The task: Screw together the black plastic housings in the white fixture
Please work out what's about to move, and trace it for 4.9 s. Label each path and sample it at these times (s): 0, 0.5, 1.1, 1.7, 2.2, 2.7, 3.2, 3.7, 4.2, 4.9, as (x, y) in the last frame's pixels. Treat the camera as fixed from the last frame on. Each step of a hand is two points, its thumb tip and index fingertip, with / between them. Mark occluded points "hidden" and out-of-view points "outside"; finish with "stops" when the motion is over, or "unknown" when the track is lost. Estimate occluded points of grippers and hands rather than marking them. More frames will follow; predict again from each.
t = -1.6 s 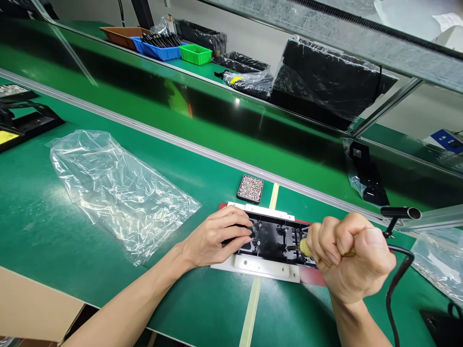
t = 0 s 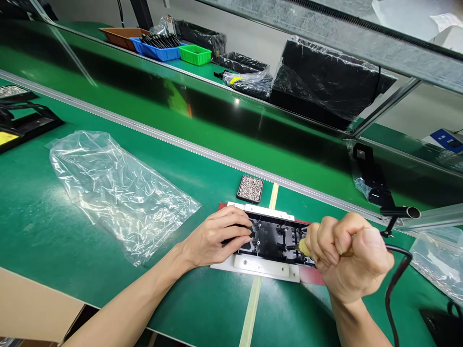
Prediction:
yellow corded electric screwdriver: (327, 249) (327, 248) (327, 248) (327, 248) (327, 247) (327, 248) (327, 247) (327, 246) (351, 236) (326, 225)
right hand: (360, 222)/(342, 253) (361, 222)/(343, 254) (357, 222)/(343, 253) (361, 222)/(343, 255) (358, 220)/(343, 253) (359, 221)/(345, 254) (357, 221)/(343, 252) (355, 221)/(342, 251) (399, 205)/(378, 236) (356, 195)/(339, 221)

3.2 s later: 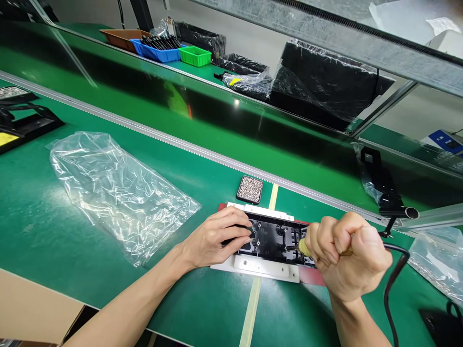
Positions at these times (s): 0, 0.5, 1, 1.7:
yellow corded electric screwdriver: (326, 247) (326, 246) (350, 236) (325, 225)
right hand: (356, 221)/(342, 252) (354, 221)/(342, 251) (397, 205)/(376, 236) (355, 195)/(338, 222)

